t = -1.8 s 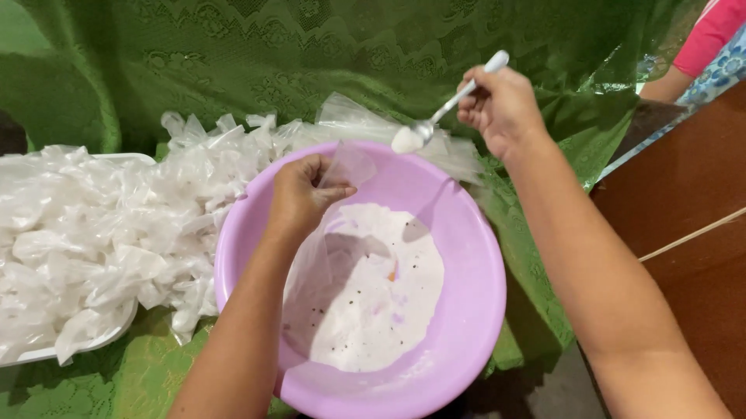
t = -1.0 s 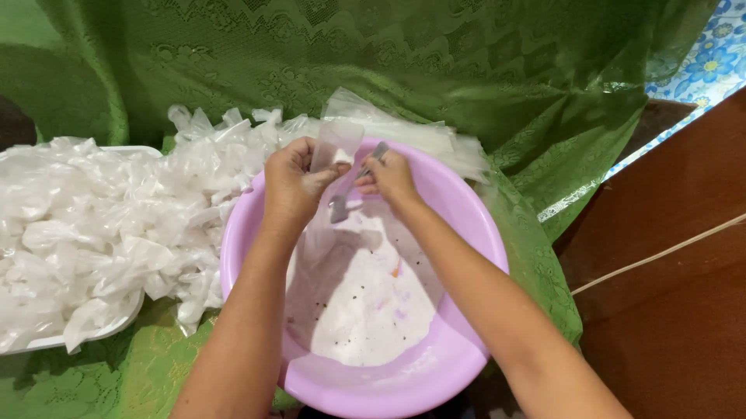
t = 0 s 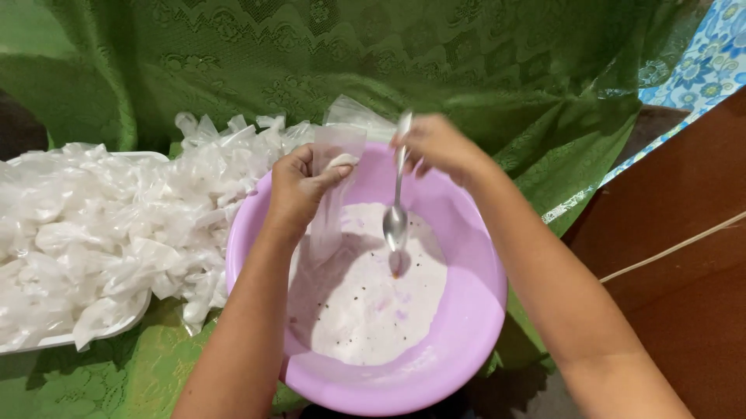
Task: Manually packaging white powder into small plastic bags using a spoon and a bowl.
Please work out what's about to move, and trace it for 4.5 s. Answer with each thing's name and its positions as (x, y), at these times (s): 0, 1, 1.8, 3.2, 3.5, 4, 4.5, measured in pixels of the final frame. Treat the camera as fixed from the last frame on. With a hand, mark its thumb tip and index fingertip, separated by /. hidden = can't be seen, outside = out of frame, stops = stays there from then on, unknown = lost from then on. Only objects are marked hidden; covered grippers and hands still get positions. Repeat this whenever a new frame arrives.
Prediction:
metal spoon: (399, 186) (381, 296) stops
small clear plastic bag: (330, 192) (375, 175) (352, 184) (343, 184) (225, 204) hidden hidden
left hand: (351, 168)/(338, 164) (380, 184)/(370, 197) (351, 174)/(351, 169) (353, 187)/(348, 199) (246, 208)/(234, 218) (229, 289)/(229, 271) (229, 278)/(227, 256)
right hand: (399, 144)/(392, 150) (396, 133)/(387, 155) (343, 220)/(344, 208) (342, 189)/(342, 186) (403, 262)/(397, 240) (422, 305)/(418, 287) (423, 301)/(419, 284)

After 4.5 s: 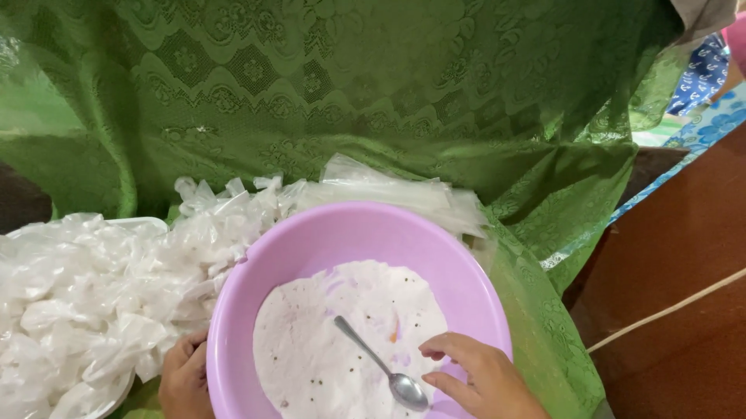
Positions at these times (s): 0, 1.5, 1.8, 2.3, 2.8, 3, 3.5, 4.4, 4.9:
metal spoon: (381, 364) (381, 364) (381, 364) (381, 364) (381, 364) (381, 364) (386, 365) (352, 264) (429, 184)
small clear plastic bag: hidden (356, 171) (382, 248) (372, 287) (384, 269) (363, 253) (326, 279) (334, 288) (344, 288)
left hand: (219, 355)/(218, 330) (341, 160)/(342, 160) (376, 259)/(388, 234) (340, 219)/(340, 219) (367, 253)/(345, 218) (347, 226)/(340, 214) (327, 214)/(309, 204) (352, 245)/(338, 231) (353, 246)/(344, 224)
right hand: (425, 376)/(421, 354) (430, 369)/(423, 349) (365, 271)/(359, 226) (355, 260)/(358, 255) (365, 233)/(367, 239) (357, 238)/(356, 249) (344, 332)/(343, 322) (370, 237)/(364, 237) (481, 147)/(470, 144)

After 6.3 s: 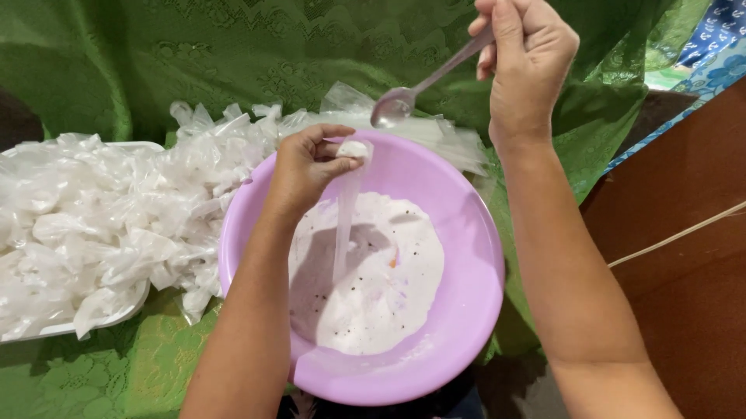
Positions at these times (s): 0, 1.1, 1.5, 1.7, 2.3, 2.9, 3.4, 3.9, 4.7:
metal spoon: (434, 77) (421, 74) (415, 87) (421, 155) (420, 120) (385, 182) (402, 131) (410, 144) (381, 275)
small clear plastic bag: (346, 207) (346, 203) (342, 206) (338, 206) (336, 212) (337, 206) (329, 209) (335, 204) (370, 163)
left hand: (360, 164)/(353, 132) (357, 163)/(339, 109) (353, 161)/(335, 110) (346, 165)/(332, 116) (352, 174)/(338, 123) (346, 160)/(328, 116) (339, 167)/(329, 119) (350, 158)/(330, 113) (353, 173)/(357, 160)
right hand: (496, 1)/(476, 7) (474, 13)/(466, 12) (463, 25)/(444, 28) (438, 108)/(427, 117) (472, 74)/(458, 74) (409, 136)/(400, 143) (445, 88)/(429, 89) (433, 80)/(418, 91) (373, 112)/(378, 120)

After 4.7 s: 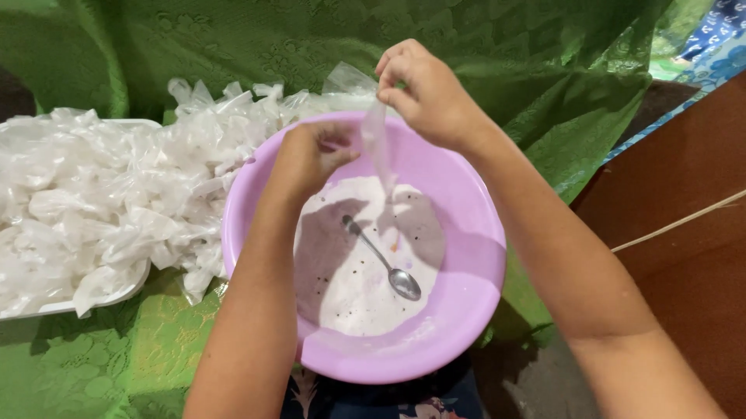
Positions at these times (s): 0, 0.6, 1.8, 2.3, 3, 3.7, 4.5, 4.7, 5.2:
small clear plastic bag: (377, 145) (356, 114) (404, 141) (339, 149) (362, 157) (360, 146) hidden hidden hidden
left hand: (358, 156)/(362, 143) (366, 186)/(352, 143) (385, 163)/(377, 179) (349, 114)/(347, 113) (368, 147)/(368, 144) (361, 145)/(359, 140) (211, 157)/(185, 148) (225, 208)/(223, 205) (184, 219)/(201, 212)
right hand: (381, 93)/(386, 102) (382, 57)/(383, 65) (426, 100)/(413, 128) (352, 182)/(354, 181) (382, 124)/(388, 124) (359, 159)/(363, 155) (349, 219)/(340, 200) (373, 142)/(360, 137) (397, 91)/(388, 79)

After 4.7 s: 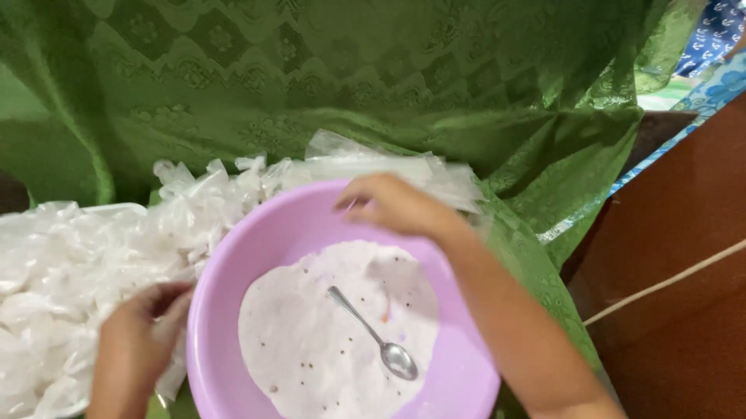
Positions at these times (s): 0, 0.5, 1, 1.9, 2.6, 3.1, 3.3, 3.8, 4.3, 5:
metal spoon: (373, 333) (373, 333) (373, 333) (383, 317) (332, 238) (348, 243) (385, 201) (402, 154) (397, 158) (363, 222)
small clear plastic bag: hidden hidden (347, 126) (284, 210) (289, 212) (301, 236) (308, 241) (320, 245) (320, 248) (296, 228)
left hand: (194, 298)/(194, 292) (148, 317)/(168, 305) (323, 205)/(293, 175) (303, 200)/(292, 198) (301, 202)/(303, 209) (309, 222)/(303, 216) (320, 234)/(317, 223) (332, 239)/(335, 214) (337, 241)/(338, 221) (308, 207)/(299, 185)
right hand: (345, 216)/(332, 210) (379, 149)/(367, 140) (361, 129)/(358, 127) (352, 293)/(354, 283) (367, 205)/(359, 213) (383, 204)/(373, 205) (437, 164)/(424, 165) (456, 105)/(441, 112) (444, 108)/(431, 116) (390, 174)/(384, 175)

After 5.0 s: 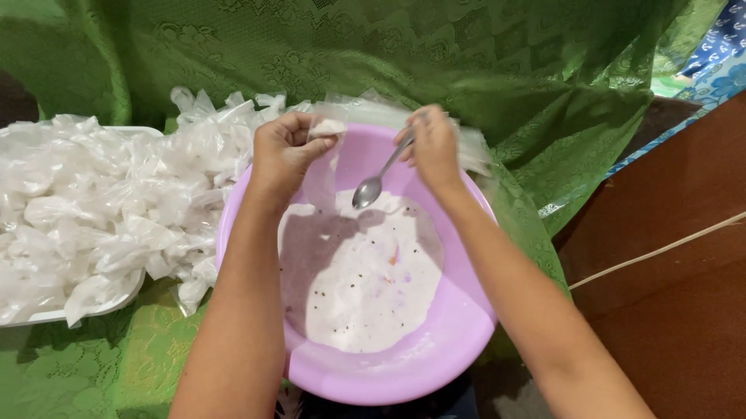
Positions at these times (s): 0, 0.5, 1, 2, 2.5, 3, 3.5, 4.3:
metal spoon: (388, 164) (393, 161) (396, 61) (383, 272) stops
small clear plastic bag: (323, 163) (327, 170) (335, 165) (352, 112) (358, 109) (382, 118) (348, 172) (348, 149)
left hand: (337, 143)/(330, 120) (347, 153)/(343, 130) (351, 151)/(346, 129) (366, 166)/(360, 132) (363, 149)/(369, 157) (364, 161)/(354, 171) (356, 135)/(354, 132) (350, 146)/(350, 140)
right hand: (418, 121)/(410, 122) (430, 113)/(418, 115) outside/(413, 22) (372, 49)/(383, 53) (374, 42)/(379, 46) (381, 84)/(375, 106) (358, 205)/(360, 204) (350, 155)/(354, 154)

